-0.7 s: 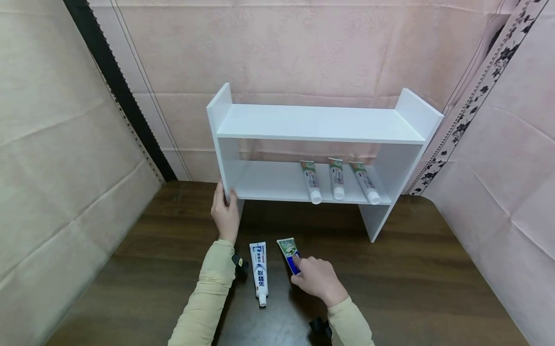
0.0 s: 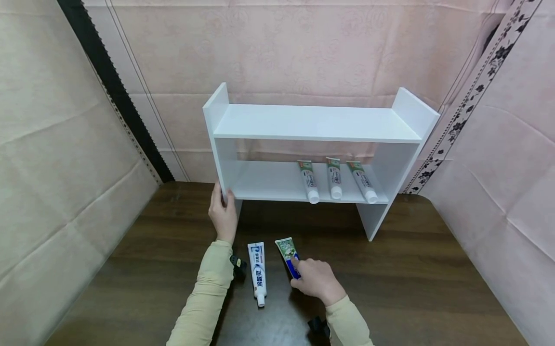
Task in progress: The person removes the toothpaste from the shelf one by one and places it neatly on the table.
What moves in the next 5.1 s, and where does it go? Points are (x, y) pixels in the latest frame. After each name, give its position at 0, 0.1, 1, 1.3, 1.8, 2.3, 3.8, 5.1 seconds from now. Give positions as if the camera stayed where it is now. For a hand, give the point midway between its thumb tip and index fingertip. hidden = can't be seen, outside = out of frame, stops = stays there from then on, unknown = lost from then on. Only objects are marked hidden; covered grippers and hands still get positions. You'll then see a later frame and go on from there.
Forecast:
right hand: (290, 272) (290, 272) (287, 277) (286, 278) (285, 277) (286, 271) (309, 201) (309, 200)

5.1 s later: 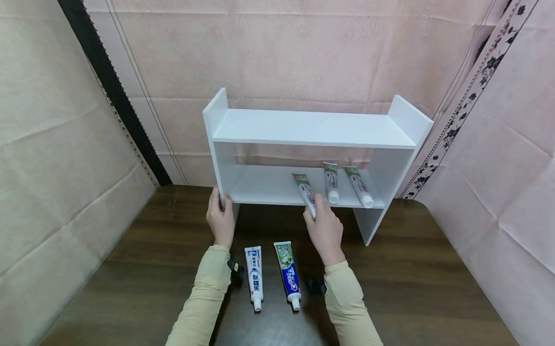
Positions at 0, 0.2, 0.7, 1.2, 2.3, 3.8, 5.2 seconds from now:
white toothpaste tube with green end: (306, 194) (307, 196) (309, 200) (310, 203) (312, 209) (317, 220) (322, 225)
right hand: (306, 204) (307, 207) (308, 211) (309, 214) (312, 220) (317, 234) (324, 238)

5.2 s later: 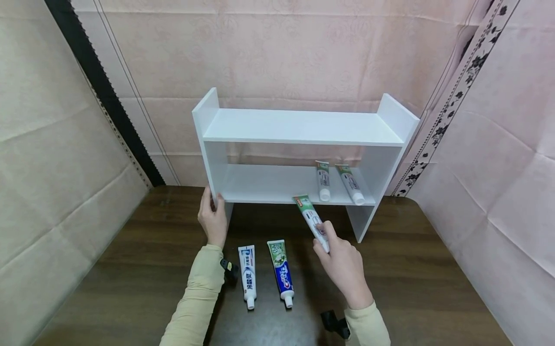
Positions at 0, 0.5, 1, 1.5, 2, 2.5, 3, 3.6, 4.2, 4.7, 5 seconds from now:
white toothpaste tube with green end: (314, 223) (315, 223) (319, 224) (323, 224) (324, 228) (326, 241) (326, 246) (326, 254) (325, 262) (323, 265) (322, 268)
right hand: (315, 235) (318, 236) (323, 238) (329, 237) (329, 241) (330, 251) (330, 253) (327, 256) (323, 264) (320, 271) (320, 273)

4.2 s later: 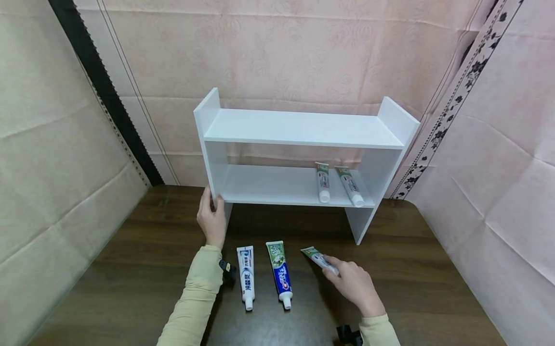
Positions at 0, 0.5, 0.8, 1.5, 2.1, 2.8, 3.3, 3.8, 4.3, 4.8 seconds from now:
white toothpaste tube with green end: (323, 263) (322, 267) (321, 269) (319, 272) (318, 274) stops
right hand: (322, 265) (319, 272) (319, 275) (315, 278) (314, 281) (316, 284) (315, 283) (316, 282) (316, 280) (316, 270)

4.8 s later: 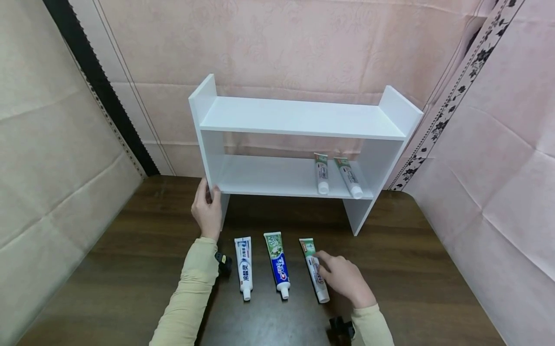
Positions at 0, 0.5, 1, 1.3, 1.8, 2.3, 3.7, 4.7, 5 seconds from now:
white toothpaste tube with green end: (322, 173) (322, 173) (322, 173) (322, 173) (322, 175) (322, 182) (323, 185) (326, 193) (326, 193)
right hand: (314, 262) (316, 239) (323, 204) (320, 193) (316, 192) (317, 197) (319, 194) (324, 204) (324, 205)

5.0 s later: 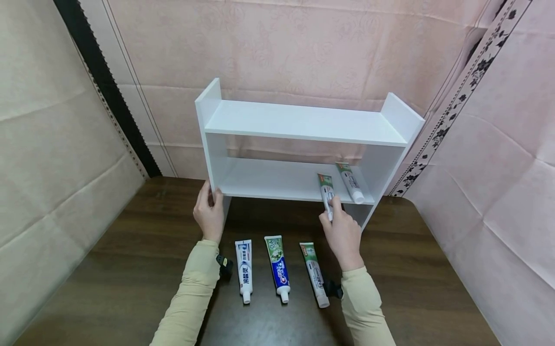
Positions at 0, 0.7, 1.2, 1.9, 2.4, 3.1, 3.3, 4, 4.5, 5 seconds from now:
white toothpaste tube with green end: (328, 197) (331, 201) (332, 204) (334, 207) (336, 210) (337, 214) (338, 215) (341, 220) (342, 223) (346, 229)
right hand: (326, 209) (327, 213) (330, 217) (332, 221) (334, 225) (336, 231) (337, 232) (342, 238) (343, 242) (344, 247)

